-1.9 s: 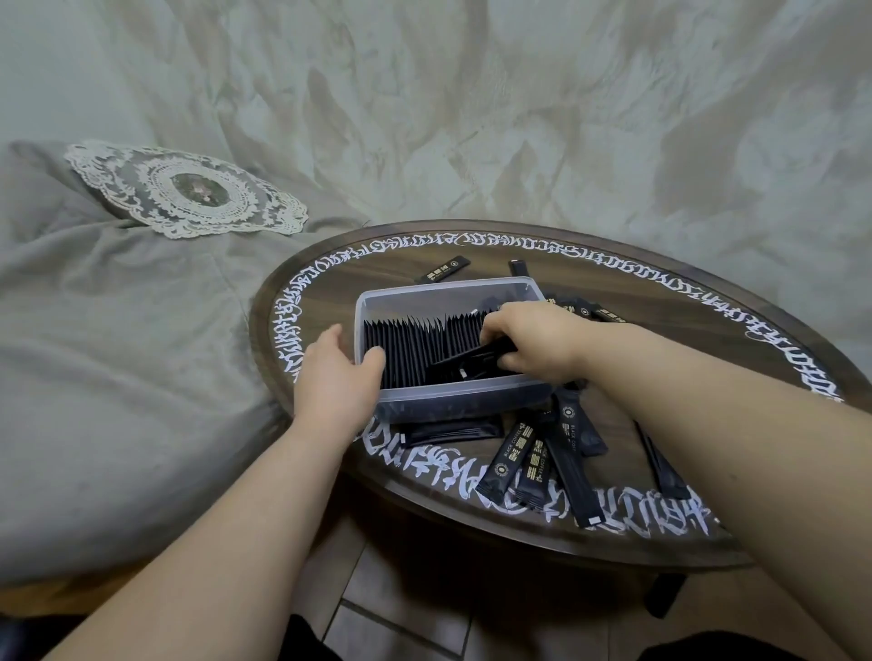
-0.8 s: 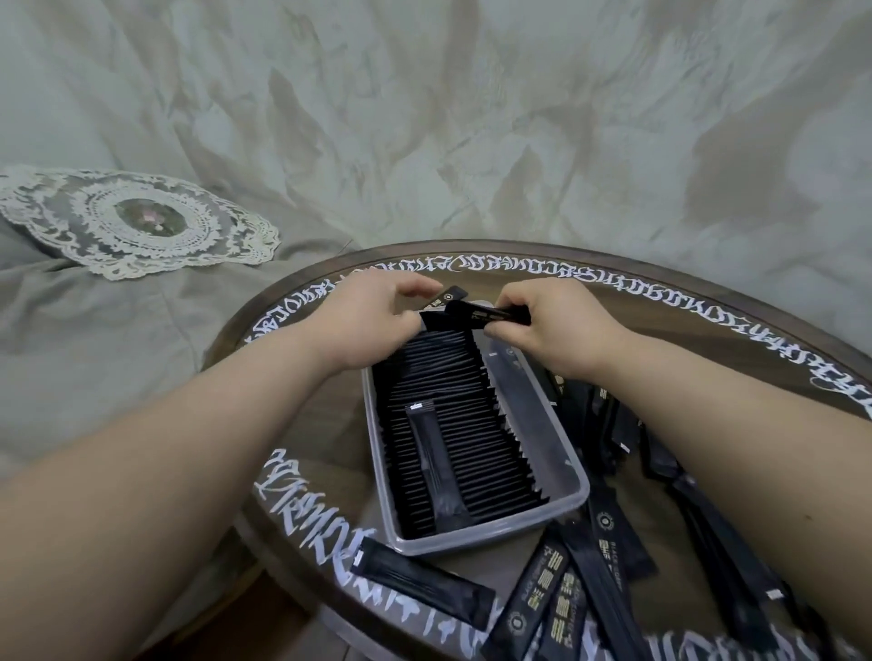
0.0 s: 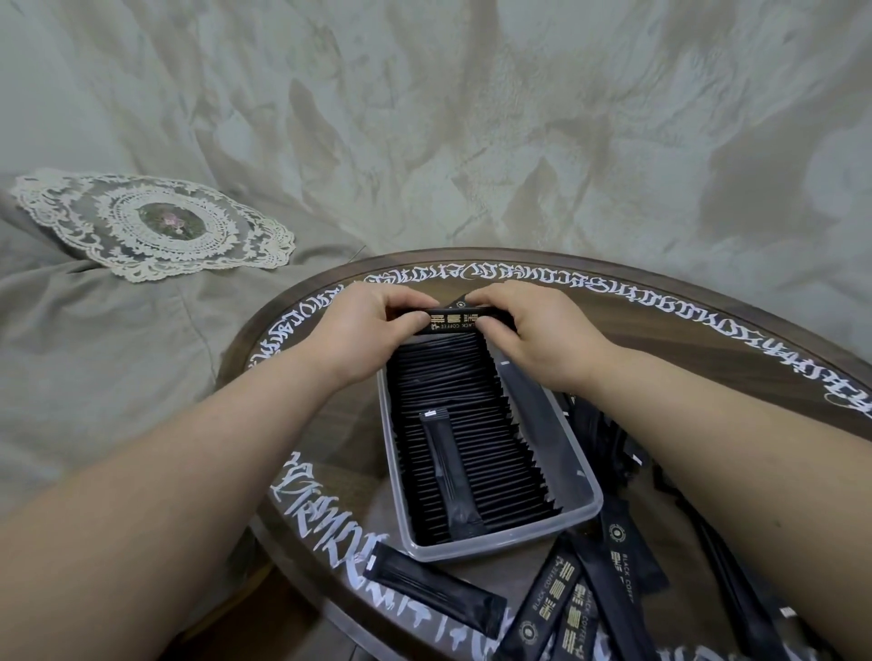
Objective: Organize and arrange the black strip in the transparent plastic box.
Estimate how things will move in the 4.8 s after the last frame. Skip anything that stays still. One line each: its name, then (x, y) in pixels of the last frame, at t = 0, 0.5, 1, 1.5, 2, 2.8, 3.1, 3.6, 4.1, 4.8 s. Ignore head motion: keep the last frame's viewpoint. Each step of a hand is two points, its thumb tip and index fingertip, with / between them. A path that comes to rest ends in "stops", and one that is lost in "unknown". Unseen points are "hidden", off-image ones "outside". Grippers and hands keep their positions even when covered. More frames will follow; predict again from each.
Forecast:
black strip packet: (452, 322) (497, 305) (500, 315) (505, 315) (496, 316) (503, 323) (507, 347) (479, 347) stops
black strip packet: (455, 320) (497, 305) (498, 314) (502, 314) (492, 314) (496, 325) (502, 326) (475, 323) (463, 326) (446, 336)
left hand: (425, 315)/(442, 307) (424, 340)/(432, 328) (415, 355)/(438, 341) (422, 352)/(442, 329) (418, 352)/(444, 330) (416, 358)/(443, 335) (412, 359)/(445, 335) (412, 359)/(446, 335) (384, 319)/(387, 303) (420, 331)/(415, 329)
right hand: (476, 316)/(464, 295) (524, 300)/(512, 297) (522, 309)/(511, 307) (525, 310)/(512, 305) (510, 299)/(499, 297) (515, 318)/(515, 316) (522, 318)/(520, 324) (488, 292)/(478, 298) (487, 310)/(479, 311) (468, 311)/(463, 315)

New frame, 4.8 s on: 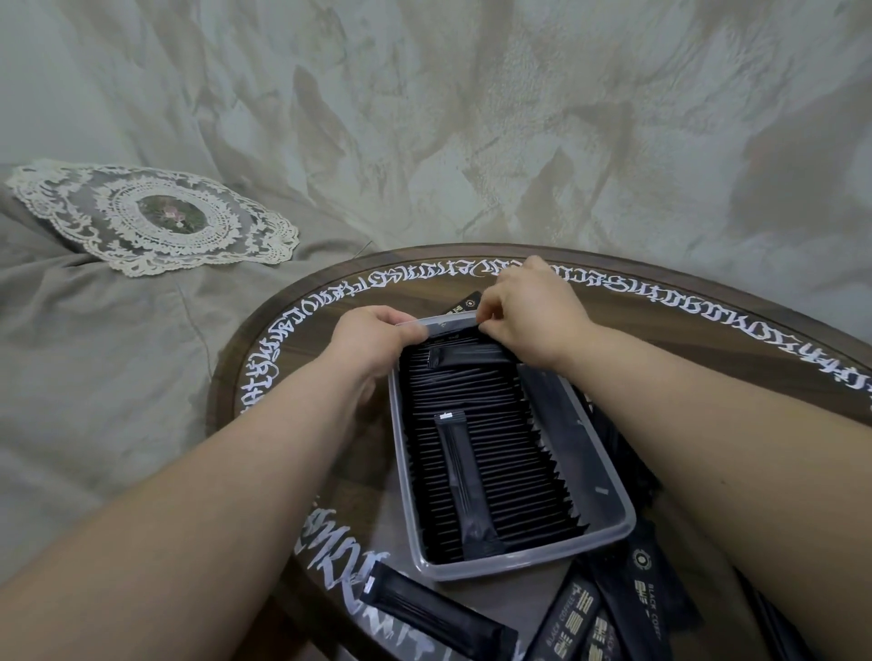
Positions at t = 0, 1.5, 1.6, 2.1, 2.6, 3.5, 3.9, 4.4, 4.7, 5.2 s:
transparent plastic box: (504, 443) (506, 440) (506, 440) (506, 440) (506, 440) (498, 438) (456, 435) (418, 425) (414, 436) (383, 436)
black strip packet: (467, 481) (467, 481) (467, 481) (475, 484) (495, 409) hidden hidden hidden hidden hidden
black strip packet: (473, 354) (486, 408) (487, 409) (487, 431) (542, 421) outside stops
left hand: (426, 332)/(420, 330) (430, 371)/(466, 359) (434, 371)/(467, 358) (456, 444)/(477, 409) (462, 394)/(471, 384) (413, 334)/(420, 312) (336, 351)/(334, 368) (296, 451)/(296, 483) (356, 507)/(345, 536) (416, 544)/(394, 532)
right hand: (478, 311)/(473, 314) (512, 365)/(481, 361) (515, 367)/(483, 364) (466, 415)/(489, 403) (534, 366)/(525, 377) (530, 358)/(532, 336) (502, 375)/(502, 348) (452, 435)/(461, 429) (445, 473)/(454, 469) (454, 443)/(451, 389)

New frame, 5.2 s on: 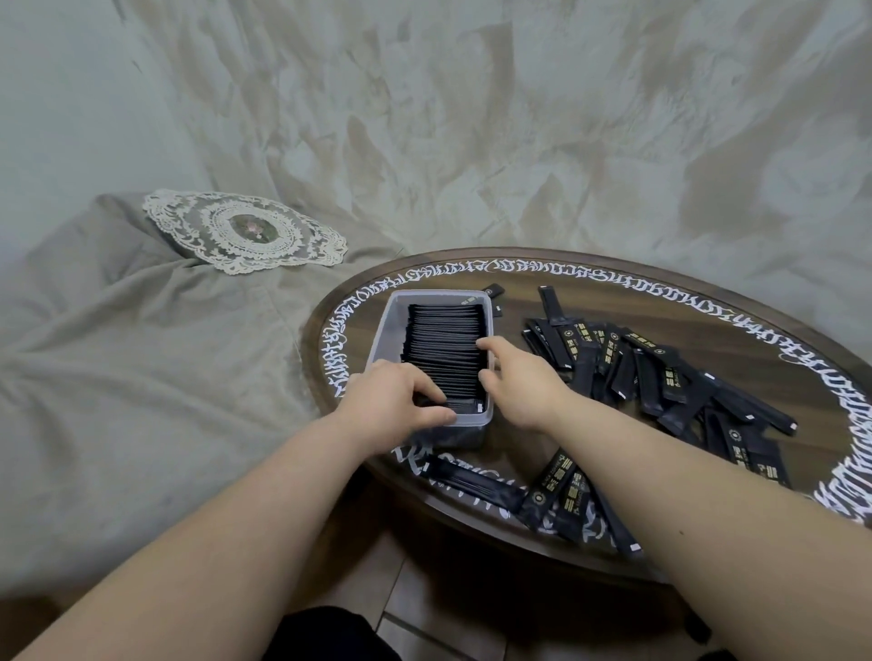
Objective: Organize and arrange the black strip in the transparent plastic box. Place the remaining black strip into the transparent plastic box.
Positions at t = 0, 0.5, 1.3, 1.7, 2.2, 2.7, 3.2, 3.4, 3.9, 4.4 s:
bunch of black strip packets: (570, 496) (570, 496) (579, 472) (592, 446) (598, 448) (575, 438) (597, 450) (583, 445) (596, 453) (588, 453)
left hand: (461, 415)/(446, 411) (502, 456)/(503, 437) (584, 479)/(540, 426) (585, 454)/(553, 406) (564, 449)/(585, 447) (539, 439)/(526, 412) (572, 481)/(564, 391) (576, 484)/(564, 389) (568, 479)/(548, 398) (563, 461)/(555, 395)
right hand: (481, 365)/(477, 336) (572, 412)/(588, 409) (635, 435)/(654, 415) (642, 468)/(663, 422) (588, 444)/(627, 421) (611, 471)/(586, 404) (626, 492)/(627, 413) (606, 486)/(612, 400) (650, 511)/(670, 452) (602, 484)/(608, 403)

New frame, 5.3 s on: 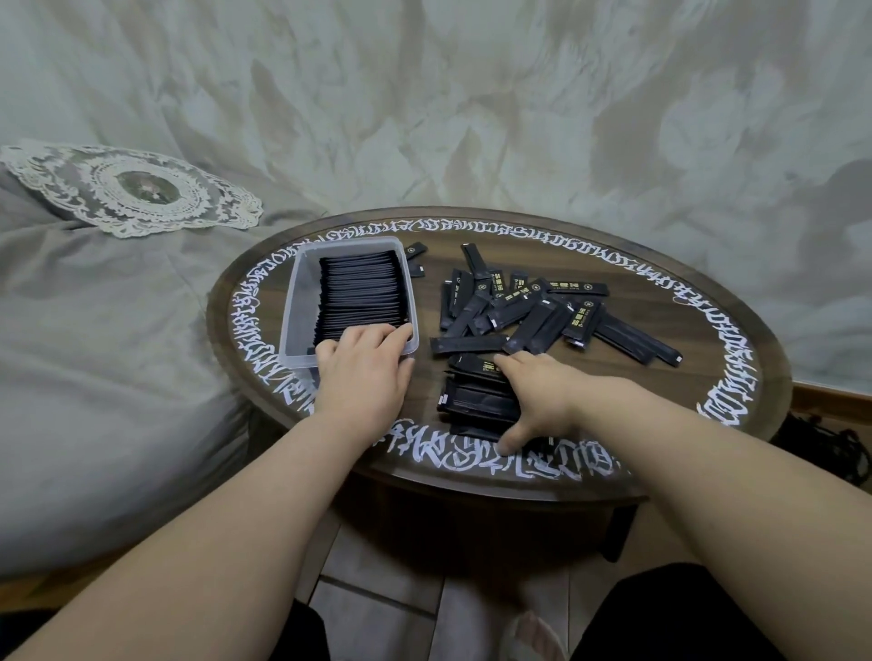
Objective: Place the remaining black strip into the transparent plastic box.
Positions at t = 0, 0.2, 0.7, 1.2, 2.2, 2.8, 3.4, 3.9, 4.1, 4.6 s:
transparent plastic box: (349, 308) (356, 310) (375, 310) (388, 314) (392, 317) (357, 315) (313, 295) (331, 287) (319, 282) (319, 282)
bunch of black strip packets: (485, 398) (482, 388) (488, 370) (512, 325) (382, 296) (316, 264) stops
bunch of black strip packets: (529, 311) (529, 311) (529, 311) (529, 311) (529, 311) (529, 311) (529, 311) (505, 319) (495, 322) (485, 330)
left hand: (409, 349)/(408, 319) (415, 354)/(414, 313) (360, 323)/(322, 293) (356, 322)/(321, 288) (337, 313)/(322, 279) (363, 335)/(345, 296) (368, 328)/(363, 287) (465, 280)/(463, 233) (463, 255)/(444, 231) (437, 267)/(420, 255)
right hand: (495, 452)/(490, 353) (493, 425)/(493, 361) (493, 398)/(504, 369) (527, 343)/(537, 316) (378, 326)/(389, 241) (411, 325)/(413, 319) (417, 292)/(428, 261) (478, 282)/(489, 254) (476, 281)/(483, 256) (474, 286)/(478, 264)

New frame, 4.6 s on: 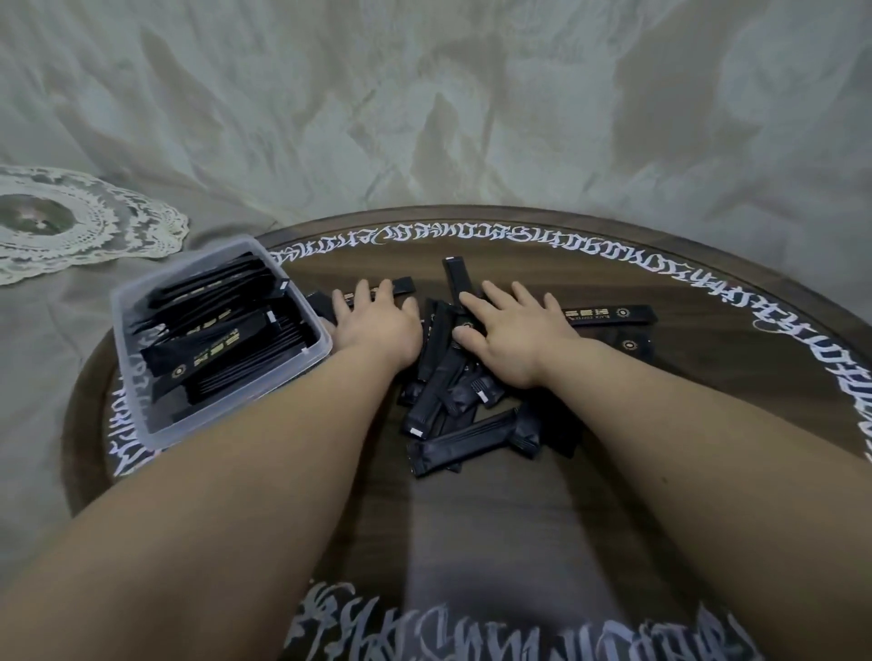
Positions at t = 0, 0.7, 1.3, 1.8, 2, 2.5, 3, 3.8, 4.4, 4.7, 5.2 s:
bunch of black strip packets: (477, 382) (522, 445) (499, 475) (482, 484) (485, 474) (490, 462) (490, 462) (486, 470) (478, 466) (475, 444) (479, 462)
black strip packet: hidden (568, 333) (568, 333) (568, 333) (568, 333) (550, 324) (512, 325) (563, 445) (561, 458) stops
left hand: (404, 297)/(382, 279) (494, 446)/(435, 368) (472, 509)/(393, 402) (436, 548)/(433, 478) (390, 536)/(443, 473) (464, 328)/(441, 306) (468, 308)/(460, 314) (458, 534)/(426, 467) (451, 540)/(432, 459) (466, 518)/(435, 395) (459, 524)/(400, 385)
right hand: (455, 325)/(462, 287) (603, 398)/(632, 365) (605, 478)/(617, 420) (451, 586)/(527, 429) (485, 495)/(537, 406) (541, 340)/(543, 341) (532, 343)/(545, 347) (563, 434)/(581, 437) (475, 594)/(538, 461) (511, 537)/(525, 454) (513, 583)/(538, 419)

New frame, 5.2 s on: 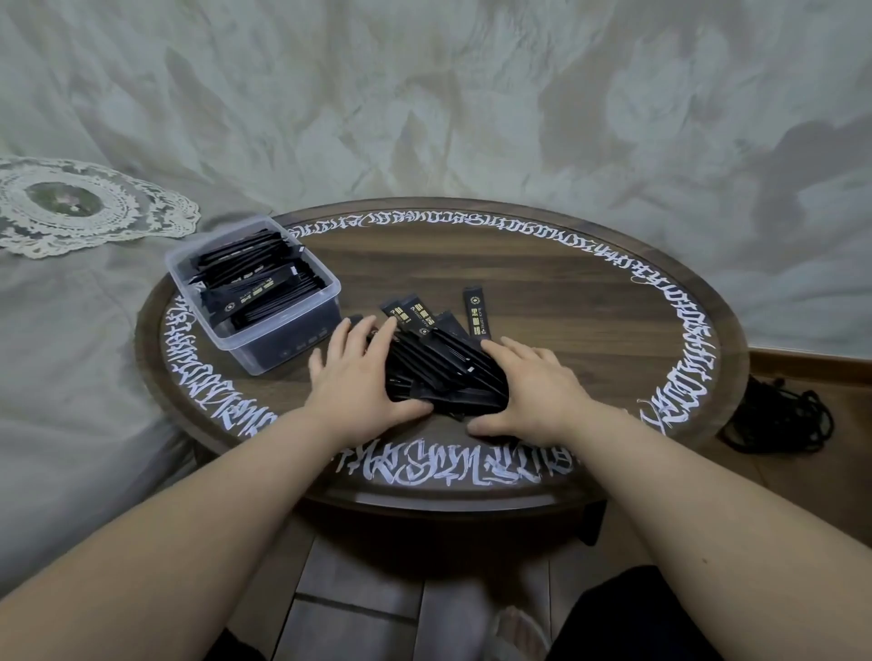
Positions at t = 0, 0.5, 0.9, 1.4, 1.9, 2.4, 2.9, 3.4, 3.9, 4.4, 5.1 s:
transparent plastic box: (255, 293) (255, 293) (255, 293) (255, 293) (255, 293) (255, 293) (255, 293) (249, 291) (276, 308) (316, 331) (318, 330)
bunch of black strip packets: (444, 368) (449, 362) (462, 362) (466, 360) (462, 359) (454, 351) (463, 357) (456, 317) (437, 289) (335, 254) (300, 288)
left hand: (431, 394)/(390, 312) (412, 367)/(415, 322) (447, 355)/(435, 321) (441, 342)/(435, 317) (454, 342)/(439, 321) (433, 335)/(419, 305) (450, 342)/(438, 317) (364, 298)/(340, 262) (339, 342)/(335, 304) (229, 304)/(228, 284) (240, 269)/(247, 259)
right hand: (465, 423)/(481, 332) (451, 407)/(471, 338) (468, 376)/(471, 333) (461, 379)/(468, 332) (448, 379)/(460, 323) (463, 382)/(457, 328) (458, 388)/(468, 332) (464, 341)/(474, 329) (448, 315)/(456, 304) (346, 286)/(351, 271) (282, 329)/(300, 268)

